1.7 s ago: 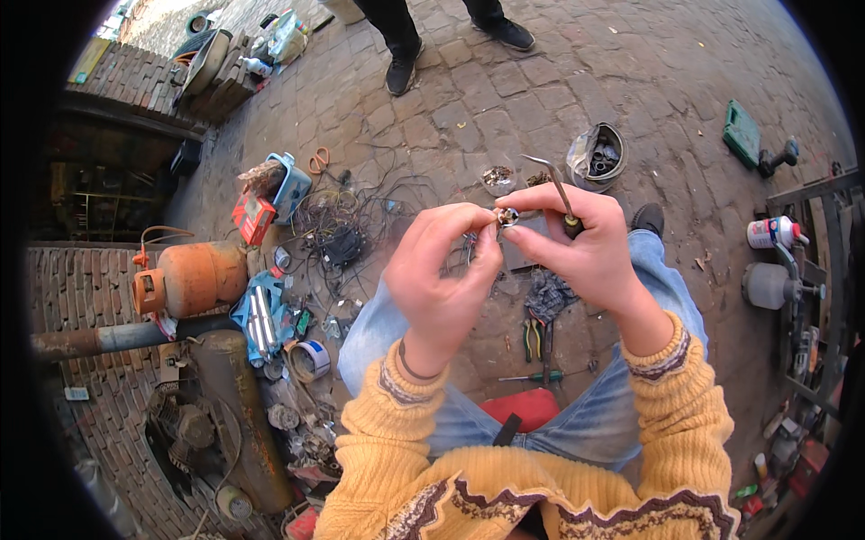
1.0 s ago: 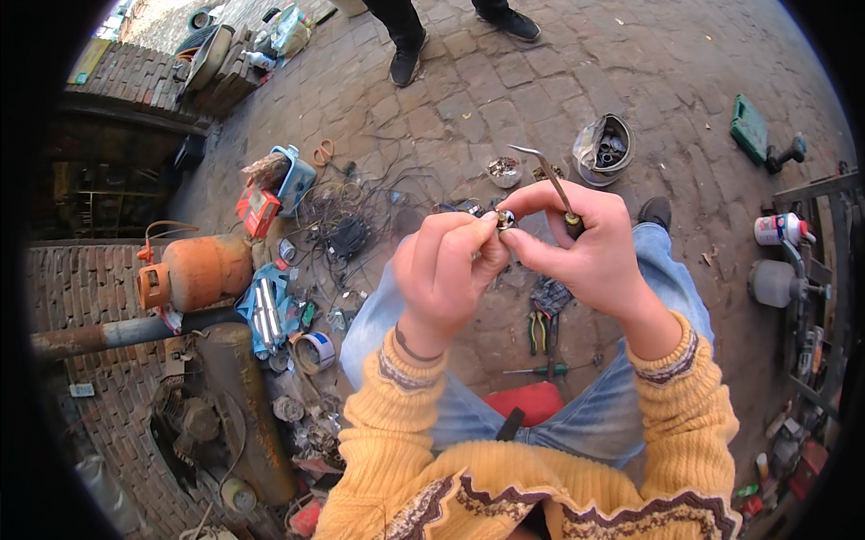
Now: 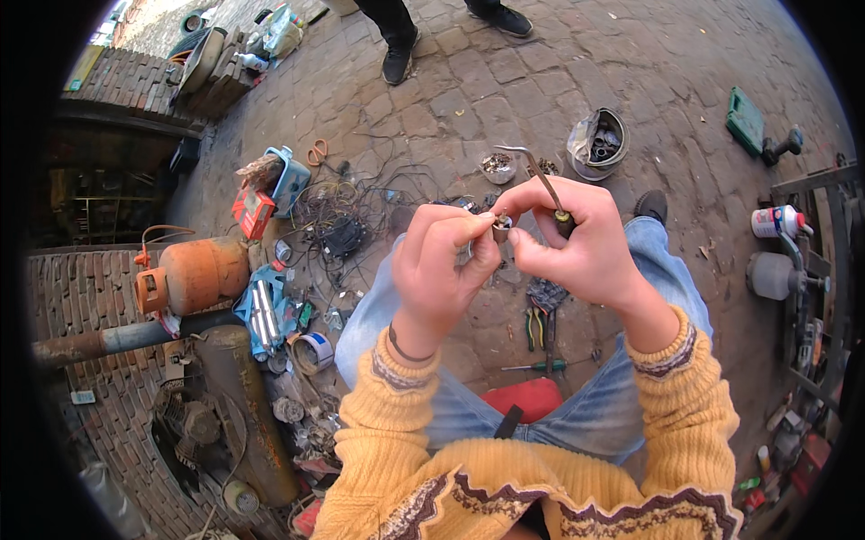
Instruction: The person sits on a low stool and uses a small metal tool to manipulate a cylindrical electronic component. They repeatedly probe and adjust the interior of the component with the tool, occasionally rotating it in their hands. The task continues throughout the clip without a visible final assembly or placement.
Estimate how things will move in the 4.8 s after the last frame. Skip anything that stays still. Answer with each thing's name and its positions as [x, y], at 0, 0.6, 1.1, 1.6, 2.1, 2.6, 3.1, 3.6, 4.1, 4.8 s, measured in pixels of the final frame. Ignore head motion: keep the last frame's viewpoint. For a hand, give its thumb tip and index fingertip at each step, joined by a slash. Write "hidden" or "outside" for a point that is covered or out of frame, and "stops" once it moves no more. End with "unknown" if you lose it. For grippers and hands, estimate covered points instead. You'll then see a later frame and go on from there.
small cylindrical metal component: [500, 228] [504, 213] [490, 235] [445, 240] [432, 238] [435, 231] [434, 226] [438, 216] [462, 205] [437, 201]
bent metal pick with black and yellow handle: [551, 193] [586, 195] [573, 206] [518, 243] [511, 254] [511, 258] [510, 253] [500, 251] [487, 216] [498, 231]
left hand: [491, 228]/[483, 219] [507, 244]/[490, 199] [497, 247]/[483, 212] [459, 263]/[448, 221] [450, 260]/[431, 219] [452, 253]/[419, 227] [453, 247]/[417, 224] [452, 237]/[421, 222] [472, 222]/[445, 206] [450, 222]/[415, 204]
right hand: [522, 235]/[504, 207] [520, 228]/[514, 205] [509, 234]/[512, 218] [518, 258]/[522, 258] [515, 265]/[526, 270] [509, 268]/[537, 264] [506, 264]/[540, 262] [499, 264]/[527, 274] [493, 220]/[516, 241] [499, 245]/[518, 256]

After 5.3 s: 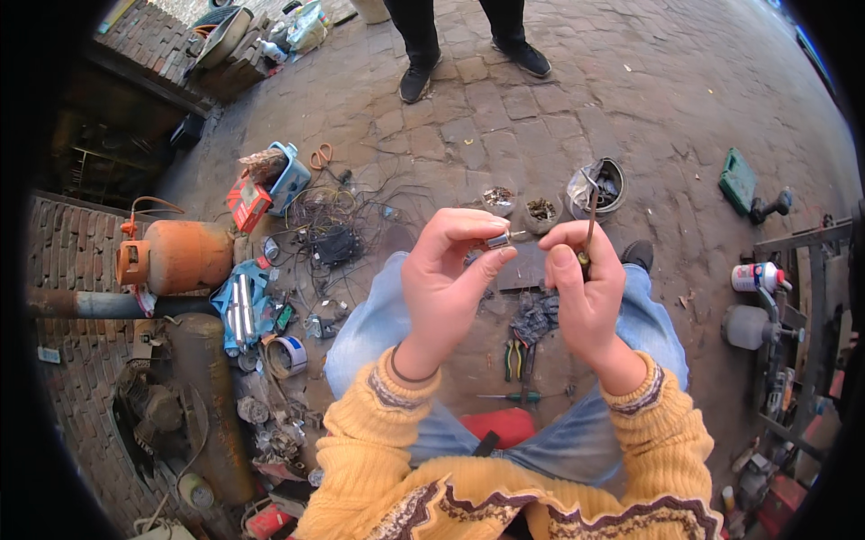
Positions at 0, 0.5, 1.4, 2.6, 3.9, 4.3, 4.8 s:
small cylindrical metal component: [497, 240] [529, 265] [518, 257] [519, 257] [489, 250] [472, 244] [480, 252]
bent metal pick with black and yellow handle: [589, 232] [567, 231] [562, 259] [565, 235] [537, 264] [524, 271] [527, 270]
left hand: [507, 254]/[496, 230] [529, 275]/[525, 249] [516, 271]/[514, 238] [511, 270]/[510, 246] [500, 271]/[471, 239] [481, 263]/[454, 237] [489, 270]/[464, 247]
right hand: [548, 253]/[545, 254] [531, 251]/[520, 247] [539, 258]/[545, 249] [542, 252]/[528, 259] [545, 265]/[544, 276] [532, 276]/[540, 289] [530, 276]/[540, 291]

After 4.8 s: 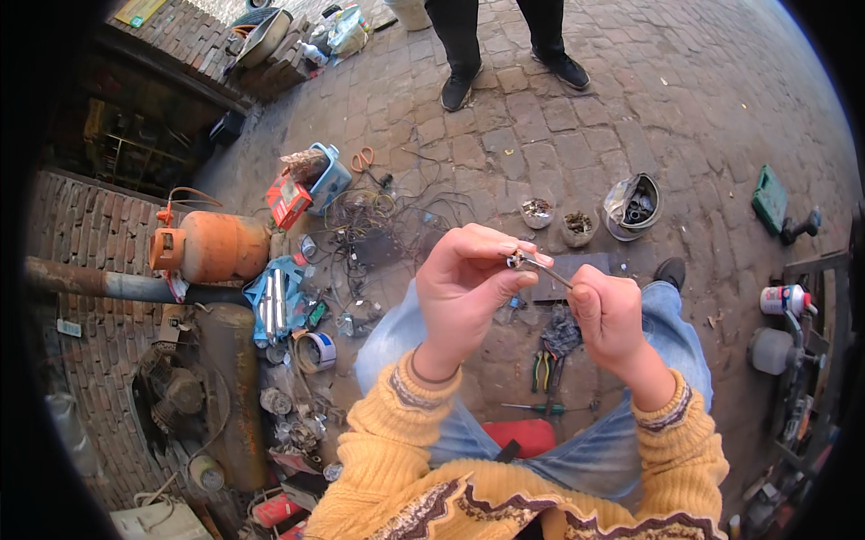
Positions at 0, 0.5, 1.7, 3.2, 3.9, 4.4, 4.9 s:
small cylindrical metal component: [519, 261] [531, 265] [512, 252] [506, 247] [540, 253] [509, 242] [508, 243]
left hand: [527, 278]/[504, 255] [536, 285]/[510, 263] [511, 252]/[502, 243] [511, 252]/[490, 248] [542, 269]/[522, 247] [517, 256]/[494, 234] [517, 255]/[495, 242]
right hand: [565, 287]/[573, 302] [567, 286]/[584, 294] [564, 288]/[587, 303] [553, 281]/[561, 297] [556, 277]/[556, 289] [560, 283]/[567, 298] [554, 279]/[567, 296]

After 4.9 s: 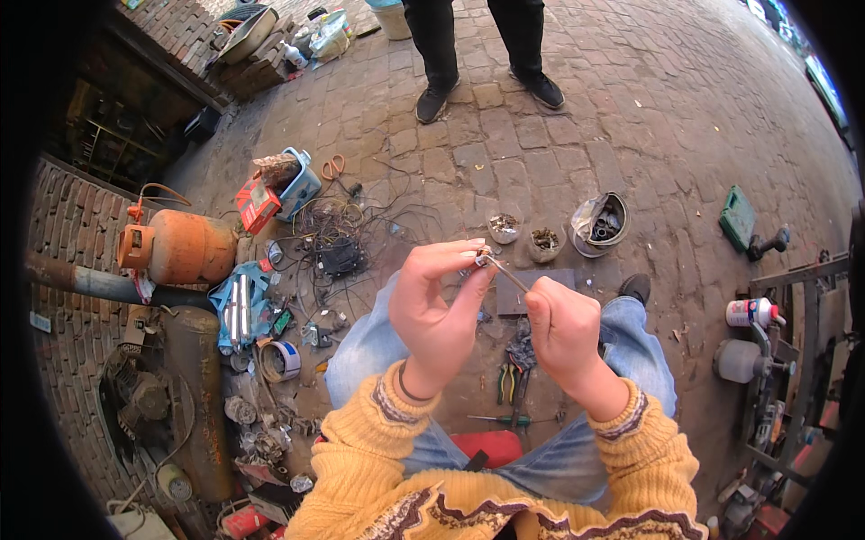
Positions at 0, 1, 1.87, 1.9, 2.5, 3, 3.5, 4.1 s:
small cylindrical metal component: [482, 258] [508, 257] [495, 281] [494, 282] [492, 272] [500, 284] stops
bent metal pick with black and yellow handle: [522, 285] [546, 248] [530, 308] [530, 308] [533, 301] [535, 308] [542, 307] [542, 304]
left hand: [490, 270]/[470, 257] [512, 275]/[501, 255] [501, 288]/[486, 268] [500, 288]/[486, 269] [500, 292]/[479, 262] [506, 294]/[488, 275] stops
right hand: [525, 294]/[537, 310] [549, 262]/[531, 284] [540, 312]/[543, 315] [539, 314]/[543, 316] [539, 313]/[543, 323] [544, 313]/[542, 323] [543, 319]/[554, 333] [540, 310]/[557, 328]

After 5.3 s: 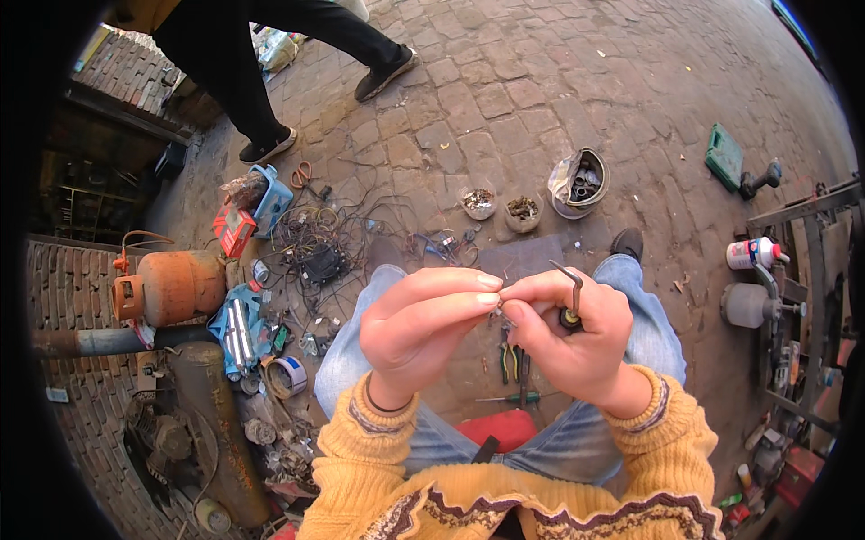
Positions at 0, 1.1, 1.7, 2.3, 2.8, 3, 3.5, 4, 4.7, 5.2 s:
small cylindrical metal component: [499, 300] [500, 291] [497, 292] [496, 293] [470, 283] [461, 286] [448, 290] [443, 267] [446, 301] [447, 319]
bent metal pick with black and yellow handle: [576, 294] [532, 281] [537, 275] [538, 271] [559, 270] [526, 288] [506, 297] [514, 279] [509, 312] [502, 332]
left hand: [491, 316]/[490, 296] [480, 306]/[491, 287] [477, 305]/[488, 287] [474, 303]/[489, 284] [471, 297]/[473, 263] [470, 301]/[465, 267] [466, 298]/[445, 273] [450, 277]/[435, 253] [449, 313]/[444, 291] [457, 331]/[444, 308]
right hand: [507, 306]/[510, 291] [506, 294]/[508, 286] [509, 290]/[509, 285] [507, 288]/[507, 285] [513, 295]/[504, 286] [526, 300]/[513, 310] [515, 307]/[523, 325] [526, 283]/[527, 309] [522, 324]/[504, 314] [520, 337]/[499, 329]

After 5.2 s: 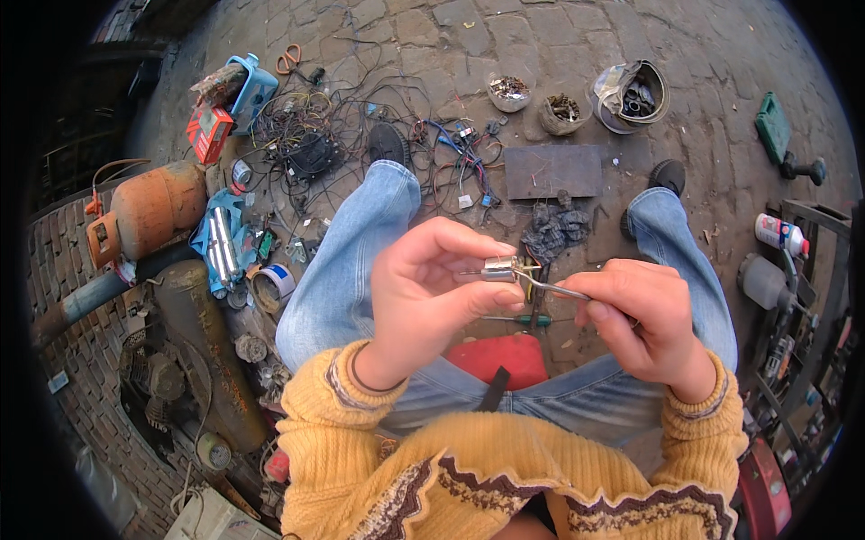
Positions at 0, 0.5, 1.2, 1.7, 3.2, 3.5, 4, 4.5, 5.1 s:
small cylindrical metal component: [499, 270] [512, 281] [518, 291] [516, 294] [500, 280] [491, 272] [533, 306] [503, 258] [507, 259]
bent metal pick with black and yellow handle: [570, 292] [580, 296] [584, 304] [579, 304] [564, 298] [557, 291] [572, 218] [590, 303] [570, 291]
left hand: [513, 291]/[494, 250] [519, 307]/[507, 265] [521, 314]/[509, 273] [521, 313]/[510, 271] [511, 301]/[491, 263] [491, 282]/[482, 254] [514, 296]/[512, 268] [499, 290]/[496, 241] [512, 290]/[504, 241]
right hand: [591, 302]/[568, 289] [599, 301]/[573, 292] [596, 310]/[577, 289] [602, 306]/[575, 280] [593, 304]/[569, 277] [590, 302]/[568, 270] [598, 279]/[594, 220] [596, 317]/[587, 288] [586, 313]/[579, 273]

